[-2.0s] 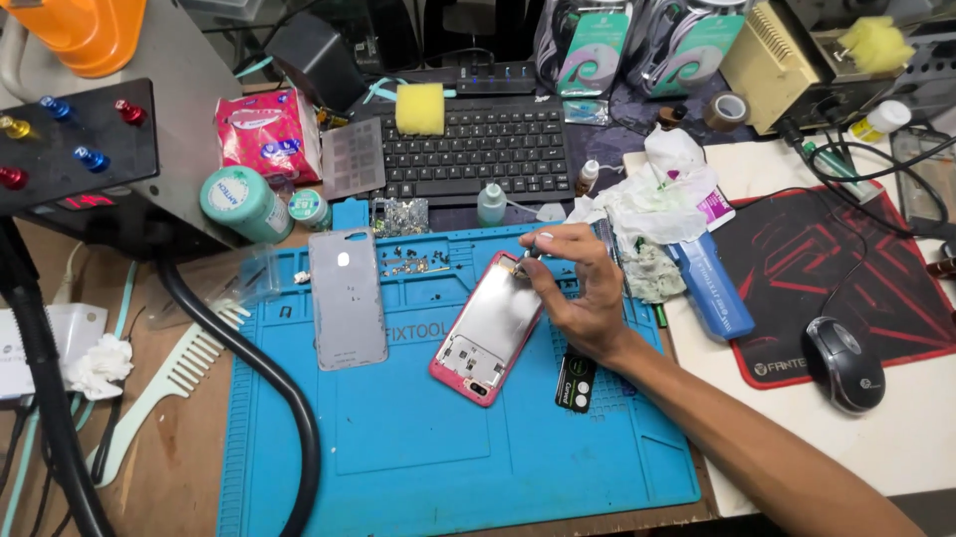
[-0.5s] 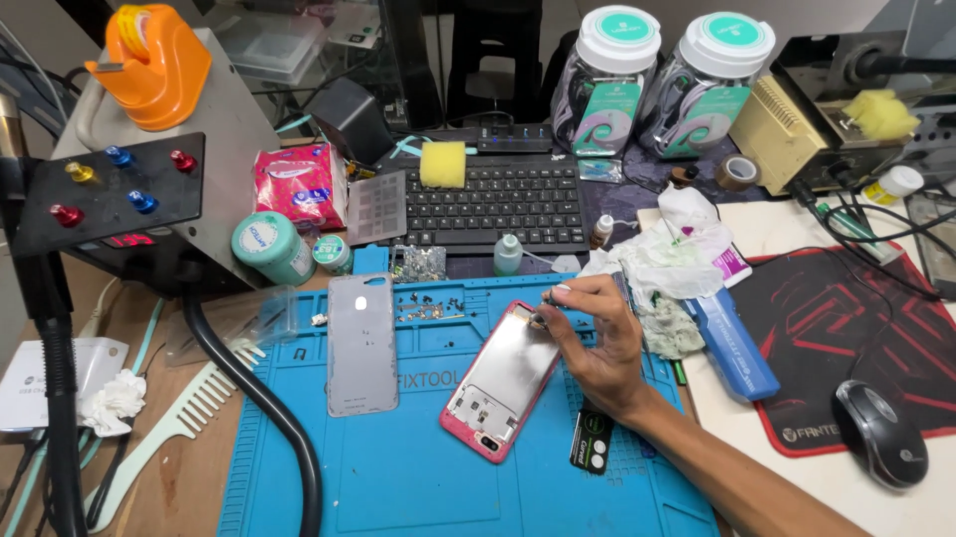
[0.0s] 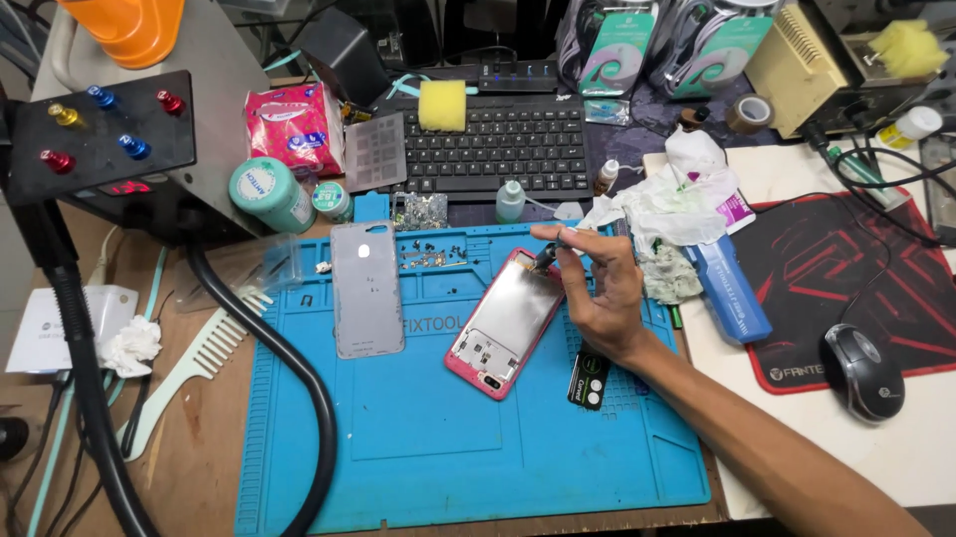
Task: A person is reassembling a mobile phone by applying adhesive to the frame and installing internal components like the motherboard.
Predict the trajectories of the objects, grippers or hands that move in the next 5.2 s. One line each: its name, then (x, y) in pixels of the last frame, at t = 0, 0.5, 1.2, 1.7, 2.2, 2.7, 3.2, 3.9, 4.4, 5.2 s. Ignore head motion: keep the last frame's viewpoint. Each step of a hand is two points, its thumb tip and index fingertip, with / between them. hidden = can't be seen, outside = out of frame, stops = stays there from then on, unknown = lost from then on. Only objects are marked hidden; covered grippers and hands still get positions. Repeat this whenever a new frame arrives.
black precision screwdriver: (547, 257) (537, 261) (523, 263) (528, 255) (546, 238) (485, 241) (376, 251) (491, 231) (588, 228) (626, 225)
right hand: (551, 251)/(558, 236) (531, 268)/(553, 244) (514, 279)/(524, 245) (523, 268)/(538, 225) (544, 253)/(572, 201) (477, 257)/(476, 223) (369, 264)/(364, 235) (480, 242)/(478, 214) (577, 235)/(582, 209) (610, 231)/(621, 206)

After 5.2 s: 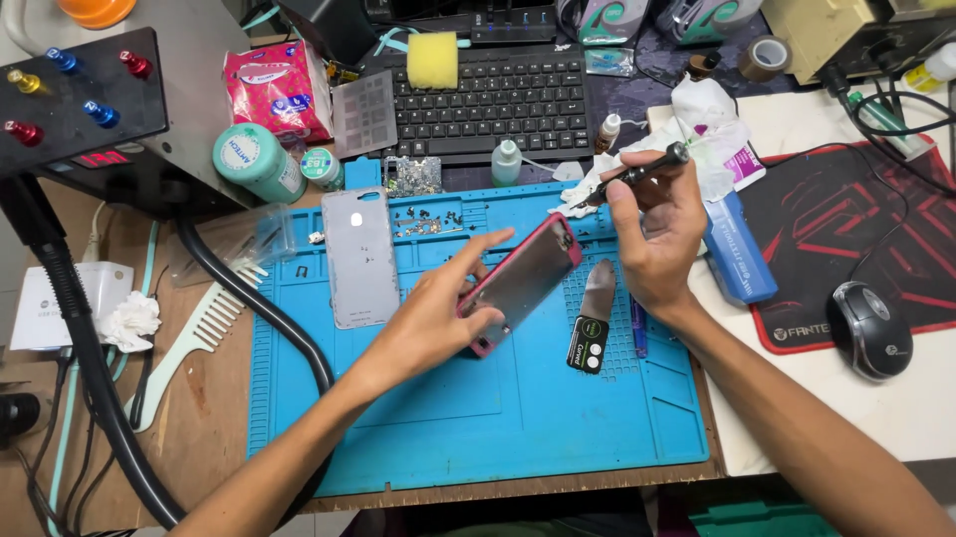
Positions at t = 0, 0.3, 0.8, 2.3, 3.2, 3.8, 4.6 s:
pink phone frame: (518, 283) (491, 271) (526, 285) stops
black precision screwdriver: (632, 176) (650, 176) (626, 183) (577, 219) (573, 215) (561, 217) (560, 227)
left hand: (501, 322)/(509, 232) (487, 229)/(468, 176) (522, 226)/(519, 214) (525, 220)/(523, 217) (532, 221)/(532, 221) (535, 225)/(535, 225) (533, 229)/(536, 227)
right hand: (615, 183)/(627, 157) (635, 180)/(648, 157) (604, 193)/(615, 169) (557, 227)/(565, 210) (552, 228)/(565, 208) (545, 234)/(558, 216) (542, 243)/(566, 208)

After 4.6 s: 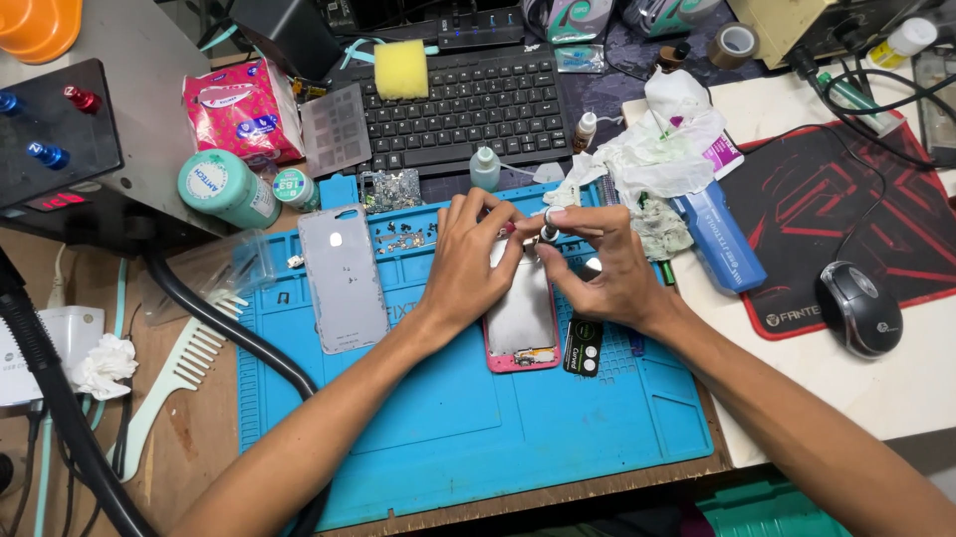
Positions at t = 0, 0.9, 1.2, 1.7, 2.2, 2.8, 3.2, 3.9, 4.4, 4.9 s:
black precision screwdriver: (545, 233) (552, 230) (552, 229) (553, 235) (550, 235) (555, 230) (555, 228) (556, 228) (555, 202) (575, 197)
left hand: (518, 235)/(522, 233) (521, 241)/(537, 234) (521, 241)/(535, 237) (521, 245)/(532, 244) (521, 252)/(530, 250) (522, 262)/(530, 250) (523, 262)/(531, 251) (538, 255)/(532, 250) (535, 248)/(528, 246) (536, 246)/(530, 244)
right hand: (528, 250)/(550, 214) (549, 236)/(567, 221) (546, 237)/(562, 222) (551, 232)/(561, 221) (552, 236)/(563, 226) (559, 224)/(569, 210) (559, 221)/(571, 205) (570, 219)/(583, 197) (547, 229)/(578, 174) (562, 219)/(608, 162)

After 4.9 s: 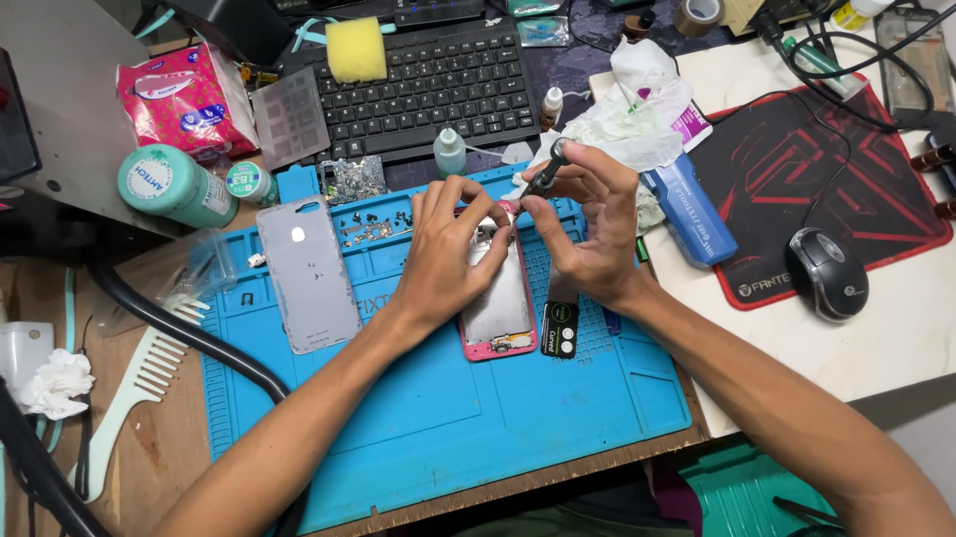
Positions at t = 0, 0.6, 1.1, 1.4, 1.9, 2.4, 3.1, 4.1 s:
right hand: (530, 201)/(572, 139) (537, 194)/(598, 122) (538, 189)/(602, 115) (536, 192)/(597, 119) (538, 189)/(598, 119) (537, 193)/(594, 125) (532, 195)/(589, 124) (520, 198)/(534, 158)

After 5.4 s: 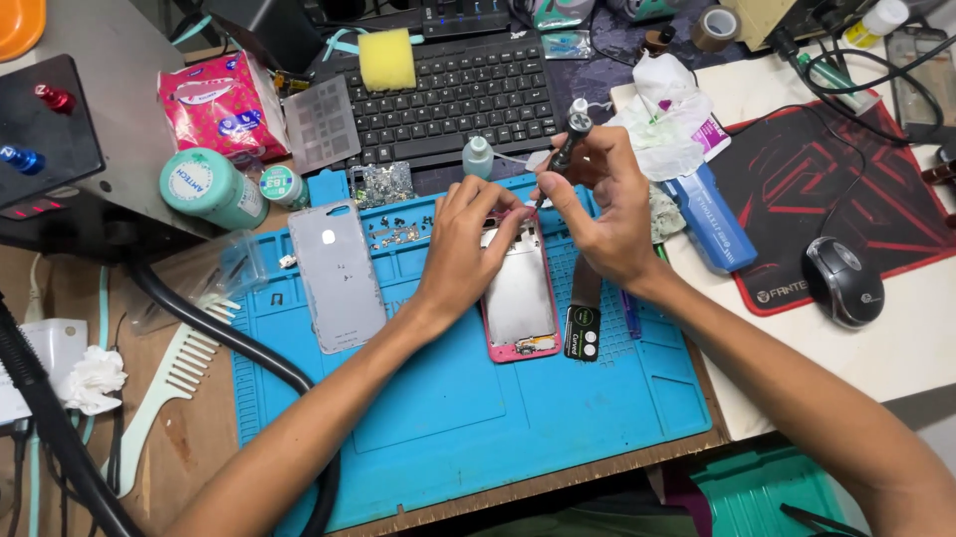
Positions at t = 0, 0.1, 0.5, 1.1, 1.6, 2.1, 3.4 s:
black precision screwdriver: (563, 154) (577, 162) (573, 164) (569, 167) (466, 199) (379, 219) (531, 215)
left hand: (525, 213)/(519, 214) (532, 217)/(523, 220) (536, 222)/(531, 222) (535, 224)/(530, 224) (452, 238)/(441, 244) (338, 269)/(337, 272) (541, 274)/(511, 217)
right hand: (546, 174)/(559, 140) (558, 176)/(573, 144) (562, 180)/(576, 153) (558, 183)/(573, 154) (449, 220)/(460, 190) (365, 238)/(370, 207) (523, 231)/(550, 189)

